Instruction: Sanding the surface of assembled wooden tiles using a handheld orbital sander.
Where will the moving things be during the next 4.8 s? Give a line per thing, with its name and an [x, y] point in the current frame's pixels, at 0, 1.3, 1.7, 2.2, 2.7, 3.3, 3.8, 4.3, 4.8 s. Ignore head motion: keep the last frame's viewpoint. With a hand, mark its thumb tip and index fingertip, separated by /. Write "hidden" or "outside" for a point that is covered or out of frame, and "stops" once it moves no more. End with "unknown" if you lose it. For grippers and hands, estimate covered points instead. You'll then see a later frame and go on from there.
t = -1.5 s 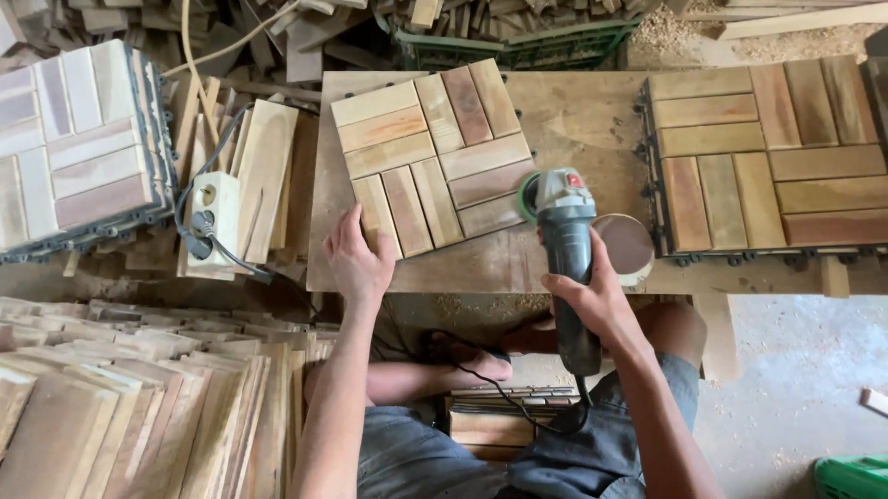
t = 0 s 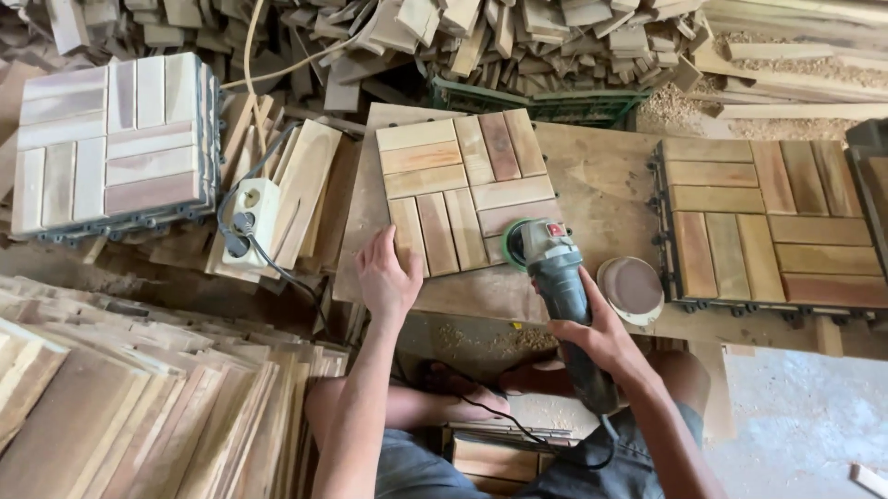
corded handheld sander with green pad: [562, 294] [536, 296] [571, 279] [536, 269] [539, 258] [574, 233] [534, 230] [537, 228] [579, 220]
right hand: [529, 330]/[565, 264] [503, 331]/[549, 264] [539, 300]/[592, 246] [509, 296]/[541, 236] [515, 277]/[544, 230] [549, 238]/[575, 217] [496, 246]/[527, 198] [497, 242]/[528, 196] [547, 224]/[581, 195]

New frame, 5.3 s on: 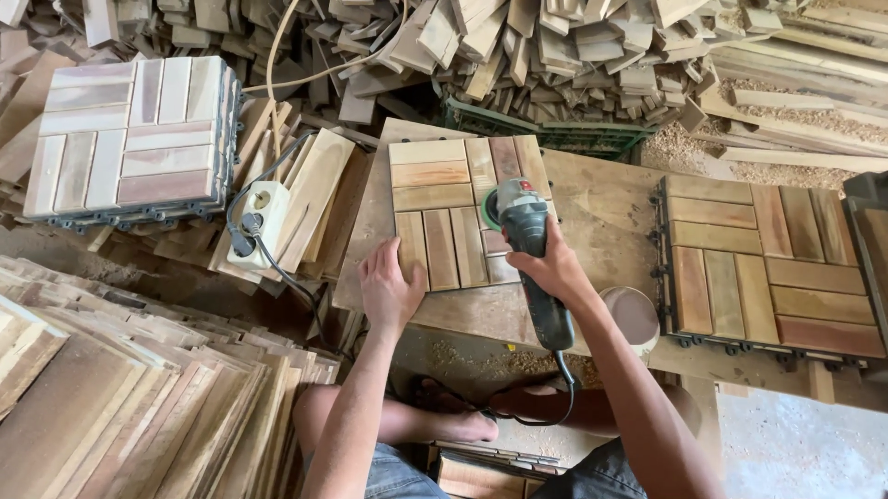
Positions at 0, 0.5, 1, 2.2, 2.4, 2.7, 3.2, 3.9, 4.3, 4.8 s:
corded handheld sander with green pad: [530, 249] [569, 245] [555, 246] [552, 242] [563, 241] [572, 249] [569, 249] [562, 250] [573, 254] [578, 255]
right hand: [495, 258]/[537, 213] [535, 247]/[570, 215] [515, 252]/[553, 211] [520, 248]/[559, 208] [531, 247]/[570, 212] [541, 254]/[582, 219] [541, 255]/[578, 220] [532, 258]/[578, 217] [541, 260]/[590, 221] [547, 261]/[595, 223]

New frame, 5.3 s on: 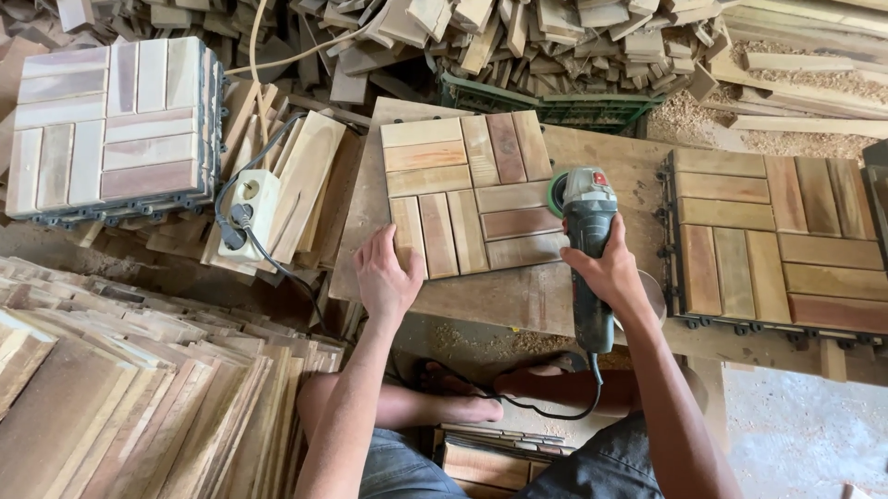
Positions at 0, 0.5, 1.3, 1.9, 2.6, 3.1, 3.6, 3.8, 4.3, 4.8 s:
corded handheld sander with green pad: [590, 244] [611, 267] [522, 269] [593, 262] [553, 286] [562, 285] [588, 294] [608, 293] [557, 301] [596, 299]
left hand: [413, 255]/[395, 228] [414, 251]/[394, 226] [432, 255]/[396, 223] [449, 277]/[404, 225] [458, 284]/[412, 223] stops
right hand: [554, 252]/[609, 212] [578, 271]/[618, 240] [491, 293]/[520, 237] [563, 263]/[606, 217] [511, 299]/[549, 241] [521, 297]/[562, 246] [549, 300]/[587, 265] [575, 293]/[617, 263] [524, 307]/[562, 264] [562, 300]/[605, 272]

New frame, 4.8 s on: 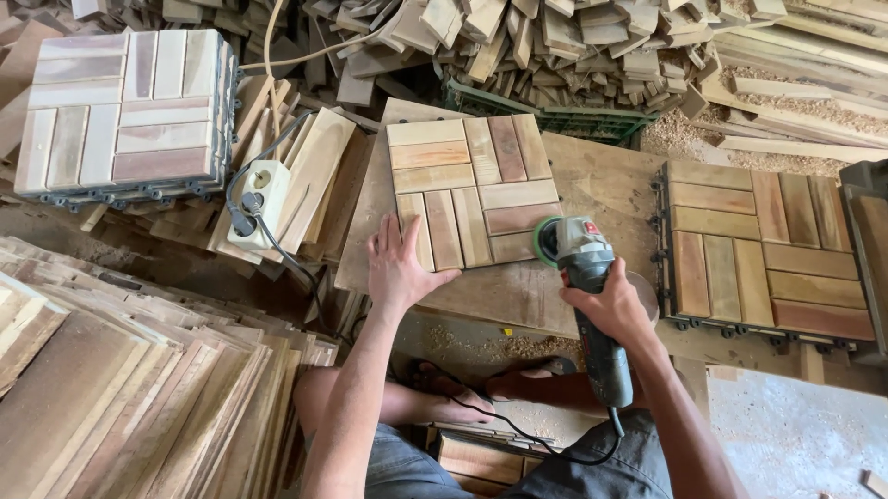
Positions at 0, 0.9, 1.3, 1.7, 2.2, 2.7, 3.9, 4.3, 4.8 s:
corded handheld sander with green pad: [592, 294] [581, 292] [548, 291] [574, 285] [592, 283] [550, 290] [570, 288] [576, 282] [576, 282]
right hand: [561, 293]/[601, 269] [552, 291]/[591, 268] [517, 293]/[553, 259] [547, 288]/[586, 260] [563, 279]/[608, 259] [521, 294]/[557, 259] [540, 291]/[580, 262] [545, 284]/[587, 258] [546, 286]/[587, 259]

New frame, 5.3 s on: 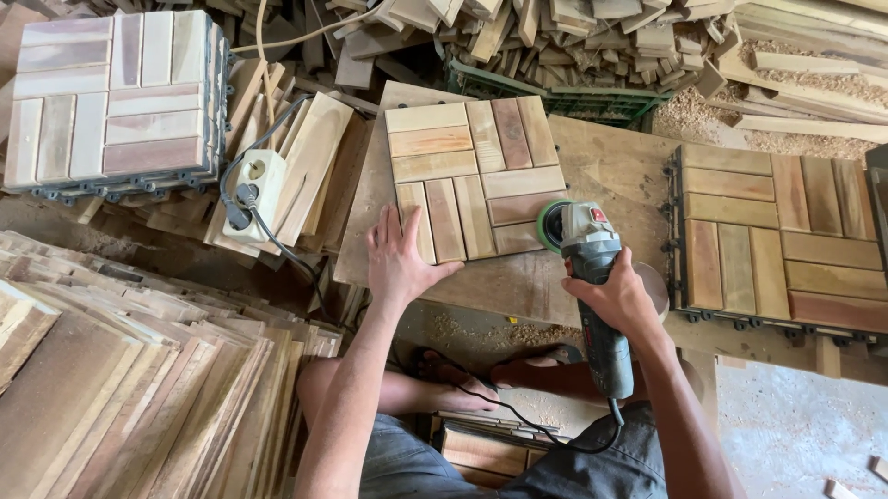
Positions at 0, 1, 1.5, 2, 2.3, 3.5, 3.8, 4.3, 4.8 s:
corded handheld sander with green pad: [597, 281] [571, 286] [586, 279] [585, 280] [586, 282] [566, 289] [576, 288] [583, 293] [588, 295]
right hand: [565, 283]/[608, 259] [539, 292]/[578, 263] [556, 282]/[599, 258] [553, 284]/[596, 261] [556, 285]/[599, 260] [540, 294]/[575, 262] [547, 293]/[588, 262] [553, 298]/[594, 268] [555, 298]/[602, 268]

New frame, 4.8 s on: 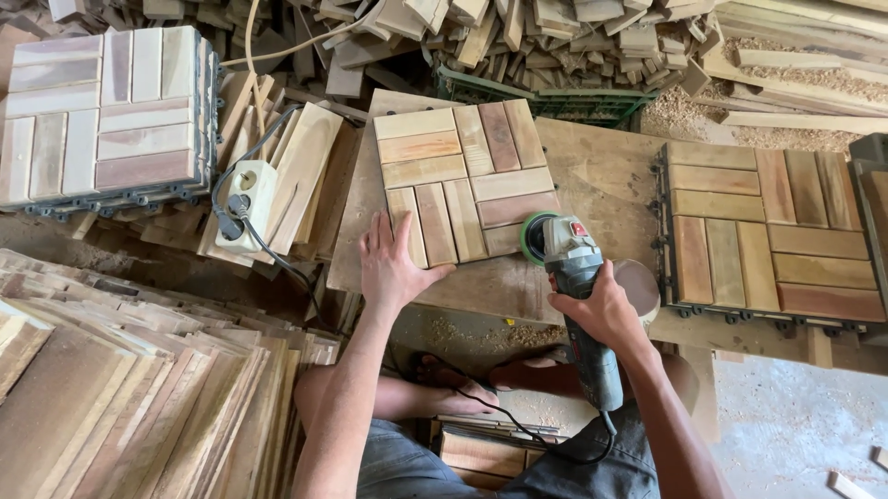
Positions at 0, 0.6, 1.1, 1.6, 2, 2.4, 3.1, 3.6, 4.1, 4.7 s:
corded handheld sander with green pad: [580, 294] [565, 293] [576, 293] [575, 296] [559, 298] [587, 298] [567, 295] [562, 301] [526, 301] [552, 289]
left hand: [450, 272]/[408, 213] [455, 273]/[409, 214] [452, 272]/[410, 213] [453, 272]/[409, 214] [453, 272]/[410, 213] [451, 273]/[409, 214] [454, 273]/[408, 214] [451, 272]/[408, 214] [437, 274]/[401, 223] [336, 315]/[361, 309]
right hand: [547, 299]/[593, 267] [535, 299]/[576, 268] [546, 297]/[586, 270] [544, 304]/[585, 278] [526, 307]/[563, 276] [556, 302]/[595, 278] [536, 306]/[573, 279] [525, 311]/[564, 287] [497, 317]/[530, 287] [522, 301]/[556, 261]

